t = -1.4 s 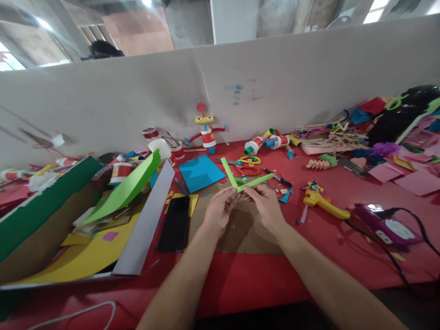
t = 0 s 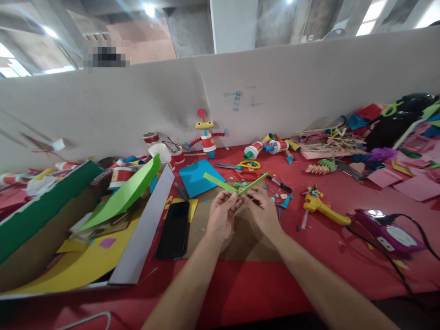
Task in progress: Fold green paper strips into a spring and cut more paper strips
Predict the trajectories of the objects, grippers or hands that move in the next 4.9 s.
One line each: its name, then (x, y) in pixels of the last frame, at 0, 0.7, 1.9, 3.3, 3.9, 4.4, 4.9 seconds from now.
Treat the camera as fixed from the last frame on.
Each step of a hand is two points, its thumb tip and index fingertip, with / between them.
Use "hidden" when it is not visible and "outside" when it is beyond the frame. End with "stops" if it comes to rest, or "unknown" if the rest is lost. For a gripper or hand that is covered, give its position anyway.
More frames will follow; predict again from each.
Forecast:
left hand: (238, 196)/(234, 195) (242, 197)/(241, 197) (237, 195)/(236, 204) (241, 201)/(243, 193) (236, 196)/(234, 197) (237, 197)/(238, 200) (237, 202)/(236, 202)
right hand: (244, 196)/(239, 195) (243, 198)/(240, 194) (257, 187)/(254, 194) (245, 196)/(246, 194) (238, 202)/(237, 192) (239, 201)/(238, 199) (237, 205)/(235, 201)

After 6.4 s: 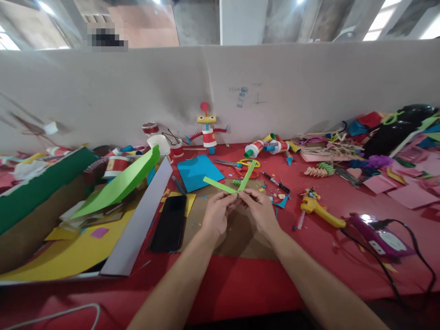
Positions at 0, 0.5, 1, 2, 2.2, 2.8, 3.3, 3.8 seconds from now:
right hand: (242, 193)/(238, 193) (243, 193)/(240, 190) (244, 193)/(241, 191) (241, 195)/(238, 188) (244, 192)/(240, 195) (244, 191)/(243, 199) (241, 194)/(238, 195) (236, 200)/(234, 197)

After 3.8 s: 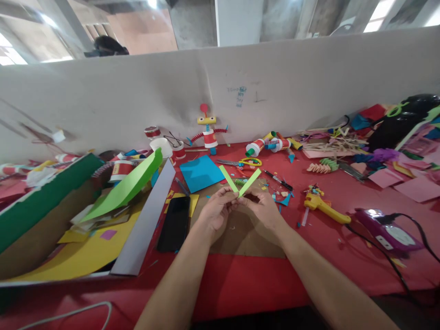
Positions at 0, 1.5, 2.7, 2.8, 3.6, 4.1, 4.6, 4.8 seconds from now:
left hand: (239, 194)/(235, 191) (242, 192)/(241, 190) (238, 190)/(236, 193) (238, 190)/(237, 194) (244, 196)/(242, 196) stops
right hand: (239, 198)/(236, 196) (245, 192)/(242, 191) (251, 187)/(250, 194) (252, 187)/(251, 192) (258, 181)/(257, 188) (244, 191)/(242, 196) (247, 190)/(246, 197) (247, 189)/(246, 197)

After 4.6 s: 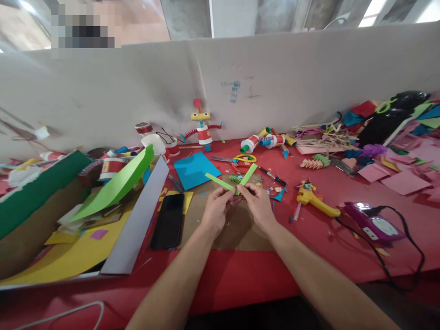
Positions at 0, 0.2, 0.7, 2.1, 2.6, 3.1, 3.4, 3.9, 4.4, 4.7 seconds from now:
left hand: (237, 190)/(236, 190) (238, 192)/(236, 190) (235, 190)/(233, 187) (234, 188)/(234, 188) (238, 192)/(232, 187) (231, 190)/(227, 187) (232, 190)/(229, 188) (237, 191)/(234, 188) (236, 189)/(231, 191) (235, 188)/(230, 189)
right hand: (240, 186)/(239, 193) (240, 186)/(240, 193) (238, 189)/(235, 189) (239, 187)/(236, 187) (239, 187)/(237, 194) (233, 193)/(231, 188) (234, 192)/(233, 188) (239, 188)/(234, 186) (237, 189)/(233, 189) (236, 192)/(232, 188)

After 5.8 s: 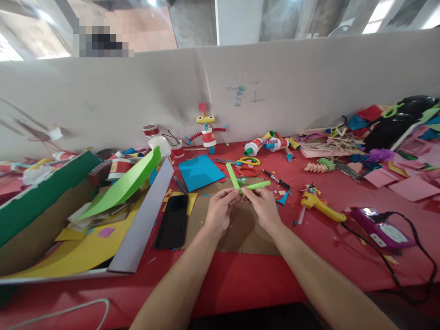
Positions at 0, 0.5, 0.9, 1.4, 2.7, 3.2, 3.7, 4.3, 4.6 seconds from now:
left hand: (239, 191)/(238, 190) (239, 192)/(236, 190) (239, 192)/(235, 191) (236, 193)/(229, 192) (237, 191)/(234, 191) (241, 193)/(239, 193) (244, 198)/(242, 196) (236, 191)/(234, 191) (239, 190)/(238, 190)
right hand: (244, 188)/(243, 195) (242, 190)/(238, 192) (242, 190)/(239, 193) (243, 188)/(239, 194) (240, 194)/(238, 190) (242, 190)/(241, 194) (257, 181)/(258, 186) (237, 194)/(232, 190) (240, 191)/(236, 189)

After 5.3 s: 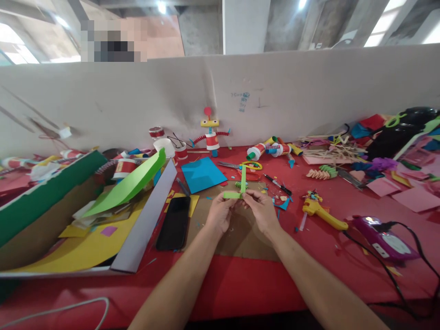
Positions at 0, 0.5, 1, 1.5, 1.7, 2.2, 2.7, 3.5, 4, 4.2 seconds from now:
right hand: (243, 194)/(240, 194) (243, 198)/(240, 195) (244, 194)/(241, 190) (245, 193)/(243, 201) (246, 192)/(245, 203) (244, 193)/(241, 198) (243, 195)/(239, 198) (243, 198)/(241, 193) stops

